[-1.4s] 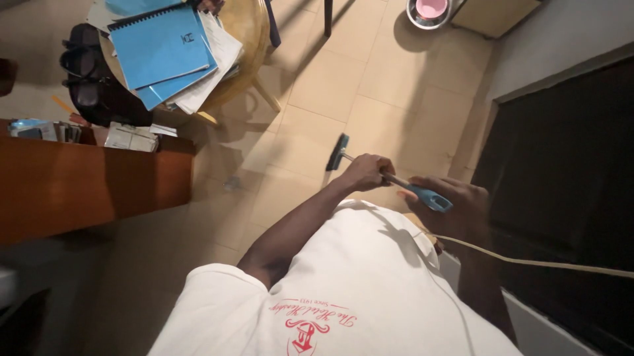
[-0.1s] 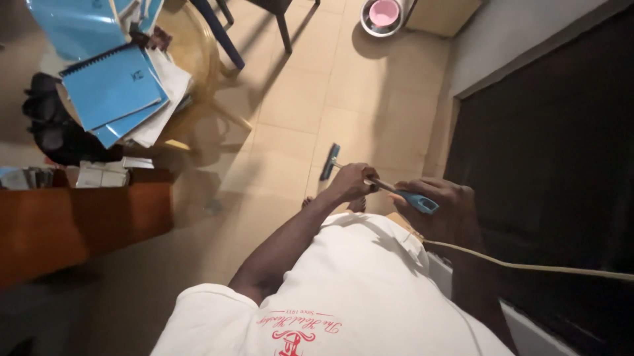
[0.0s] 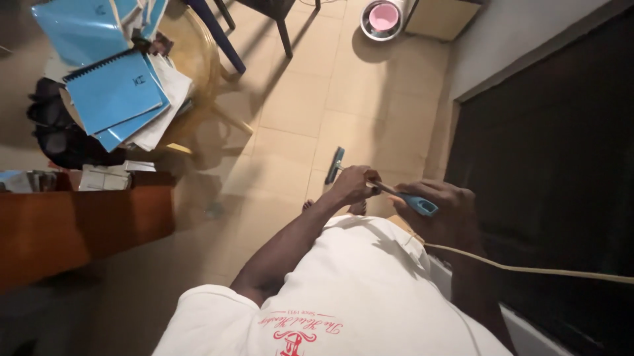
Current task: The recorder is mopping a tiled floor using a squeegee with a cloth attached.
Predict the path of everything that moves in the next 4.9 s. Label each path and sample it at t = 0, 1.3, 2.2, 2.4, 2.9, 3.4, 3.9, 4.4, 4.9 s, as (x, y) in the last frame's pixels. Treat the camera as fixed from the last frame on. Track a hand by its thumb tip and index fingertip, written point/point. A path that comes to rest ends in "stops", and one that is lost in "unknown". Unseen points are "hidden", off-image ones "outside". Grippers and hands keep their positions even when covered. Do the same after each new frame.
long-handled blue floor squeegee: (381, 187) (417, 172) (431, 167) (434, 177) (355, 139) (364, 128) (357, 113) (375, 102) (440, 113)
left hand: (379, 191)/(377, 182) (405, 177)/(403, 168) (420, 175)/(417, 164) (419, 182)/(421, 170) (352, 148)/(347, 136) (365, 138)/(365, 126) (358, 129)/(359, 117) (373, 114)/(370, 103) (426, 126)/(424, 118)
right hand: (393, 201)/(399, 187) (443, 187)/(449, 180) (454, 189)/(464, 175) (450, 196)/(462, 189) (379, 160)/(384, 144) (377, 151)/(384, 138) (379, 129)/(381, 121) (403, 121)/(402, 107) (486, 133)/(486, 120)

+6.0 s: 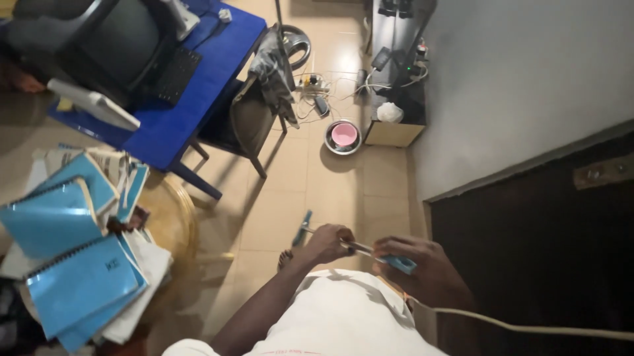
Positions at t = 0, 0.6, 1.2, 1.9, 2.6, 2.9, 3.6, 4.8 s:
long-handled blue floor squeegee: (355, 246) (334, 221) (333, 220) (336, 206) (338, 196) (354, 203) (341, 202) (394, 246)
left hand: (355, 255)/(353, 249) (334, 230)/(329, 219) (337, 232)/(336, 224) (336, 215)/(334, 206) (341, 209)/(341, 200) (354, 212)/(354, 204) (341, 215)/(341, 204) (379, 249)/(383, 239)
right hand: (378, 268)/(377, 253) (353, 242)/(352, 225) (341, 246)/(346, 229) (348, 226)/(350, 210) (361, 218)/(362, 205) (361, 227)/(365, 208) (367, 222)/(373, 208) (422, 290)/(428, 276)

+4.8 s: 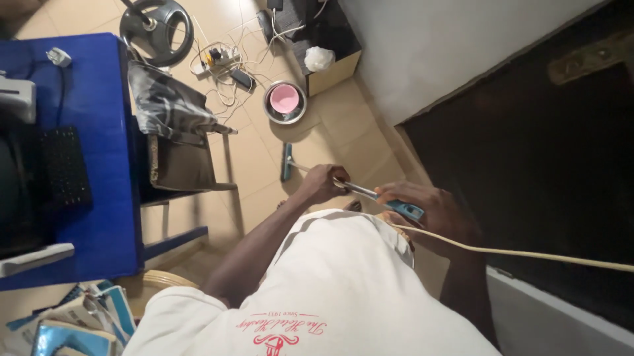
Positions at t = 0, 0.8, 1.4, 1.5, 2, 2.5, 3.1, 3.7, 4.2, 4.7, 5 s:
long-handled blue floor squeegee: (351, 186) (403, 172) (410, 166) (419, 172) (420, 151) (428, 152) (409, 165) (383, 181) (329, 199) (348, 209) (339, 212)
left hand: (347, 193)/(346, 182) (393, 175)/(396, 168) (401, 169)/(404, 164) (408, 176)/(413, 171) (404, 153)/(412, 147) (418, 157)/(423, 152) (400, 171)/(403, 166) (381, 188)/(384, 183) (329, 203)/(329, 195) (351, 212)/(351, 204) (343, 215)/(343, 208)
right hand: (380, 217)/(383, 200) (432, 211)/(437, 202) (429, 199)/(434, 191) (437, 202)/(443, 191) (448, 188)/(451, 179) (456, 181)/(457, 175) (445, 179)/(446, 172) (403, 211)/(410, 206) (348, 212)/(351, 199) (360, 236)/(362, 223) (353, 243)/(359, 234)

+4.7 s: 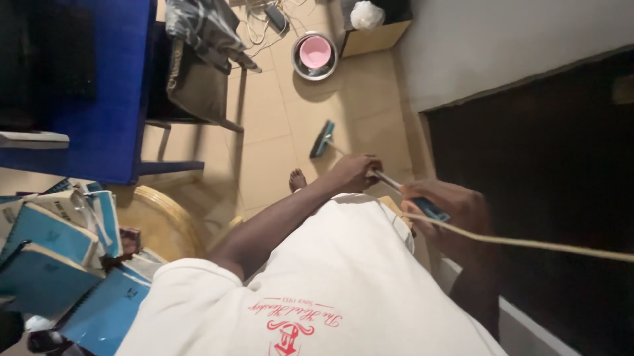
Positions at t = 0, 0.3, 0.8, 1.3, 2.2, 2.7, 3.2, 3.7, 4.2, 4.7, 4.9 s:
long-handled blue floor squeegee: (381, 177) (374, 178) (322, 179) (368, 172) (371, 165) (368, 178) (309, 175) (313, 165) (274, 167) (235, 179) (242, 181)
left hand: (376, 181)/(378, 174) (369, 182)/(370, 175) (325, 184)/(323, 176) (365, 177)/(365, 170) (372, 170)/(372, 163) (364, 183)/(364, 174) (315, 178)/(313, 172) (326, 173)/(329, 163) (286, 172)/(285, 166) (258, 181)/(256, 175) (265, 183)/(263, 177)
right hand: (402, 206)/(406, 193) (395, 211)/(403, 203) (346, 198)/(351, 188) (381, 197)/(390, 187) (390, 187)/(400, 177) (390, 200)/(399, 193) (320, 194)/(327, 180) (293, 179)/(308, 175) (262, 182)/(268, 177) (219, 202)/(226, 192) (229, 205)/(237, 192)

